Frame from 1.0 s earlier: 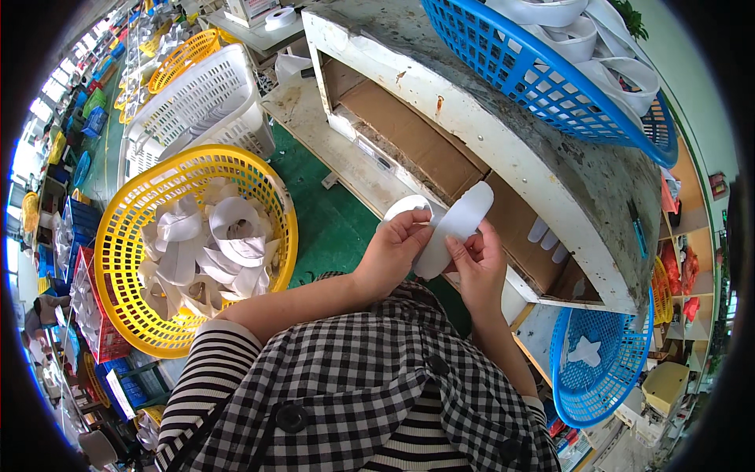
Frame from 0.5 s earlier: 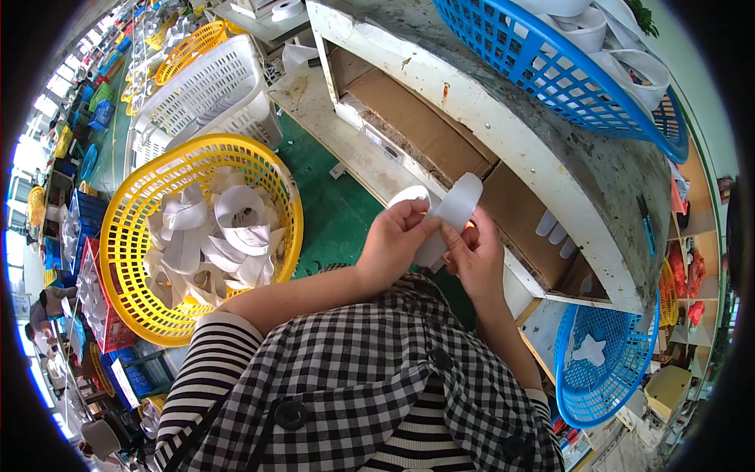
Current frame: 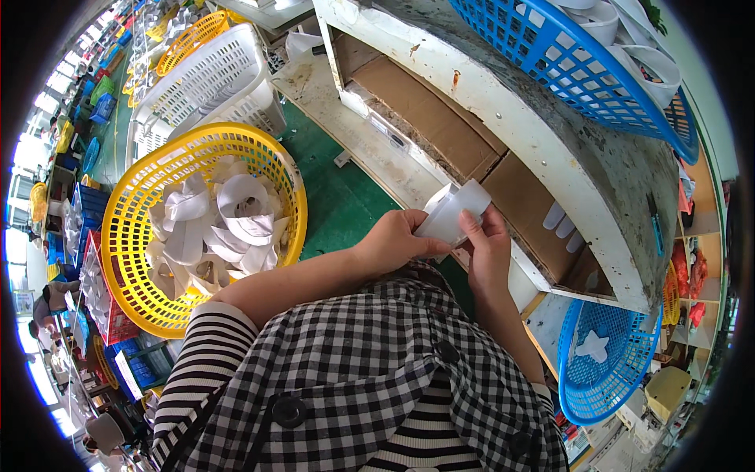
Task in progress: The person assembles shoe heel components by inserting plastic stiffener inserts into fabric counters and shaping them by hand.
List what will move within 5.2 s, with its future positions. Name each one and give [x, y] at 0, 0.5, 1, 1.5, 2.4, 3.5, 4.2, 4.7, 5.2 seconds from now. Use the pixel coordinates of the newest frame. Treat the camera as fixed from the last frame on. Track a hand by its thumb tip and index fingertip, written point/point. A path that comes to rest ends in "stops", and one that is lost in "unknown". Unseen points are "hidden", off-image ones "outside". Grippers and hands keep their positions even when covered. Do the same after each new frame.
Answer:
white plastic stiffener insert: [454, 215] [452, 215] [451, 241] [437, 243] [404, 190] hidden hidden hidden hidden
white fabric heel counter: [436, 201] [422, 201] [421, 219] [411, 226] [419, 221] [431, 222] [408, 211] [411, 245] [416, 226]
left hand: [444, 250]/[438, 236] [431, 233]/[420, 223] [429, 264]/[420, 259] [428, 251]/[414, 261] [415, 194]/[399, 196] [425, 236]/[424, 241] [423, 233]/[428, 219] [381, 250]/[410, 236] [423, 247]/[429, 215]
right hand: [466, 213]/[468, 196] [430, 243]/[449, 206] [454, 237]/[447, 225] [436, 233]/[436, 226] [433, 229]/[439, 200] [463, 198]/[445, 211] [448, 223]/[439, 186] [432, 233]/[433, 225] [432, 217]/[441, 198]

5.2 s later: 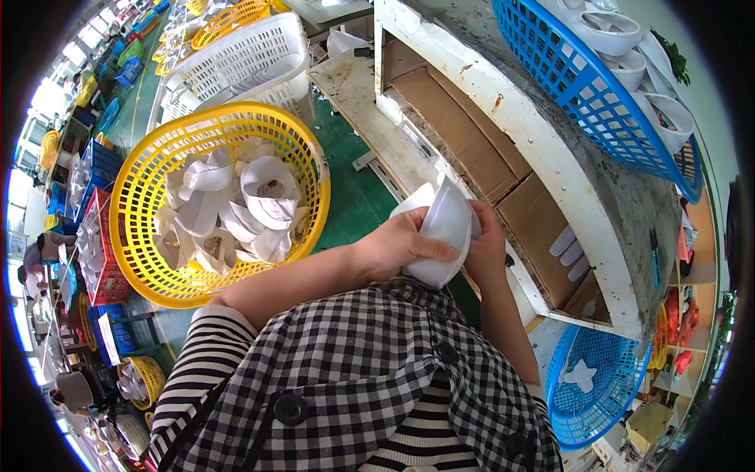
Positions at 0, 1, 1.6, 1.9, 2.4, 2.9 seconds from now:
white fabric heel counter: [440, 231] [429, 226] [450, 239] [447, 218] [436, 234] [395, 217]
left hand: [447, 249]/[455, 223] [404, 186]/[417, 191] [414, 263]/[419, 245] [417, 257]/[417, 226] [392, 208]/[391, 213] [367, 192]/[384, 198]
right hand: [455, 226]/[465, 210] [446, 252]/[441, 240] [492, 217]/[467, 213] [496, 201]/[470, 195] [493, 211]/[468, 205] [426, 233]/[418, 233]

